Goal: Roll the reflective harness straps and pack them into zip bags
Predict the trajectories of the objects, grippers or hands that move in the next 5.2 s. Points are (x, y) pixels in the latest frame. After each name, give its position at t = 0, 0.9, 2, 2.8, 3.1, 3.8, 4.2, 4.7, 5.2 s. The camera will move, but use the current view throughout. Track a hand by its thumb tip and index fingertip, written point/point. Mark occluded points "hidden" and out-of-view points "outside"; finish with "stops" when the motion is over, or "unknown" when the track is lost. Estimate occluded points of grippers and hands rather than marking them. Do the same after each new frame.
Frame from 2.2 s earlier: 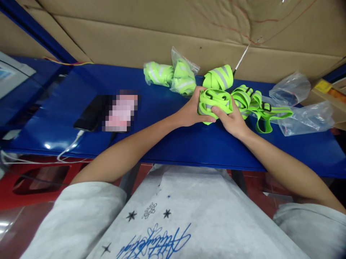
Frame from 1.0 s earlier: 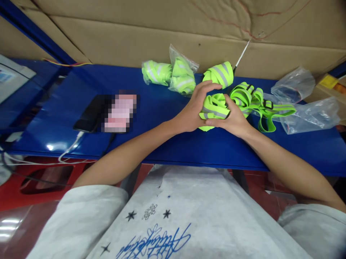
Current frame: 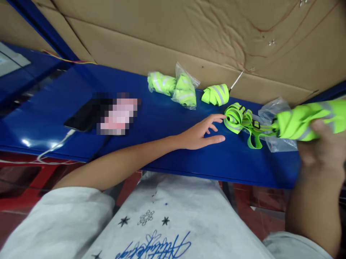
neon green reflective harness: (213, 125) (207, 121) (214, 129) (202, 145) (202, 147) (198, 144) (200, 149) (200, 130) (190, 147)
left hand: (225, 139)/(227, 119) (210, 104)/(211, 103) (202, 119)/(215, 110) (213, 135)/(221, 114) (202, 134)/(219, 117) unknown

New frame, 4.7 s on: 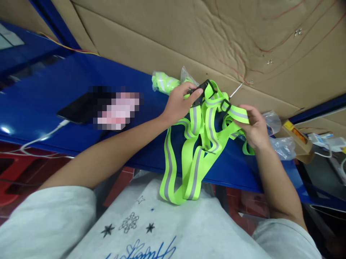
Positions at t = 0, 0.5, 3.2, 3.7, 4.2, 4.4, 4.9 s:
neon green reflective harness: (200, 133) (189, 149) hidden hidden (223, 132) (213, 141) (211, 143)
left hand: (201, 89)/(198, 96) (211, 116)/(210, 118) unknown
right hand: (232, 122)/(238, 107) (205, 145)/(201, 134) unknown

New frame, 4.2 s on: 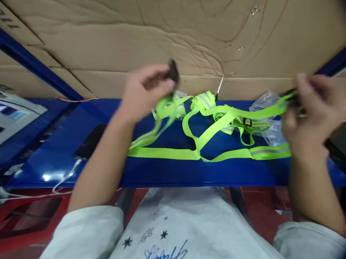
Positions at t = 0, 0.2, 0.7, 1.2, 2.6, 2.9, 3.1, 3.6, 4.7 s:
neon green reflective harness: (208, 133) (203, 144) (202, 146) (199, 148) (210, 141) (209, 144) (208, 147) (206, 147) (198, 146)
left hand: (175, 86)/(171, 73) (206, 124)/(205, 117) (208, 131)/(206, 124) (208, 131)/(208, 129) (201, 113)/(212, 101) unknown
right hand: (284, 105)/(293, 76) (230, 118)/(217, 103) (223, 124)/(209, 108) (205, 140)/(198, 119) (238, 113)/(212, 123) (222, 123)/(206, 125) (215, 130)/(201, 132) (215, 126)/(211, 132) (197, 120)/(199, 120)

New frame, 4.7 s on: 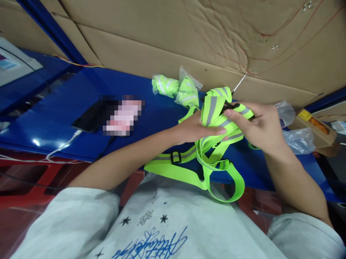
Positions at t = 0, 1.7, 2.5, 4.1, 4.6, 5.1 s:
neon green reflective harness: (215, 140) (239, 112) (226, 135) (216, 139) (234, 129) (232, 127)
left hand: (232, 134)/(232, 122) (261, 132)/(263, 135) (236, 155)/(242, 152) (226, 149)/(226, 149) (223, 160)/(220, 156) (231, 161)/(227, 159)
right hand: (223, 113)/(222, 114) (270, 61)/(249, 95) (231, 118)/(233, 108) (215, 136)/(216, 114) (253, 105)/(235, 106) (243, 108)/(232, 108)

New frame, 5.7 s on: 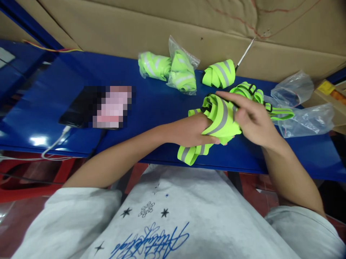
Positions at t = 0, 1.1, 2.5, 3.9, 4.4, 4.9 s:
neon green reflective harness: (217, 122) (232, 116) (214, 117) (231, 97) (228, 103) (225, 101)
left hand: (224, 145)/(228, 140) (213, 155)/(224, 148) (217, 138)/(220, 132) (213, 95)/(208, 101) (212, 99)/(209, 101) (234, 117)/(227, 85)
right hand: (228, 110)/(214, 98) (235, 113)/(225, 115) (206, 123)/(212, 95) (227, 99)/(237, 86) (231, 99)/(225, 94) (227, 108)/(221, 84)

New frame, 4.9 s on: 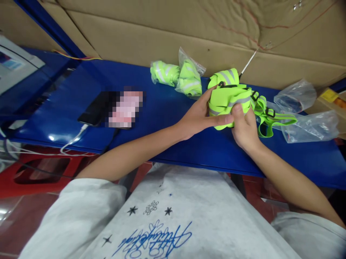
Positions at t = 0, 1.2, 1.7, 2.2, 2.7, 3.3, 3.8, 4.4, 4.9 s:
neon green reflective harness: (229, 105) (227, 123) (221, 124) (214, 116) (214, 104) (219, 107) (220, 106) (222, 101) (218, 99)
clear plastic zip bag: (295, 96) (238, 83) (231, 87) (228, 92) (241, 58) (247, 78) (245, 73) (234, 68) (214, 81)
left hand: (238, 120)/(232, 91) (230, 138)/(225, 104) (223, 136)/(219, 102) (226, 123)/(218, 104) (223, 109)/(213, 91) (224, 118)/(216, 78) (216, 84)/(221, 89) (214, 87)/(219, 86) (226, 113)/(211, 96)
right hand: (231, 111)/(226, 90) (243, 100)/(240, 98) (234, 114)/(225, 112) (225, 117)/(218, 109) (236, 110)/(230, 106) (225, 110)/(220, 102) (216, 116)/(216, 96) (223, 109)/(221, 92) (221, 109)/(231, 93)

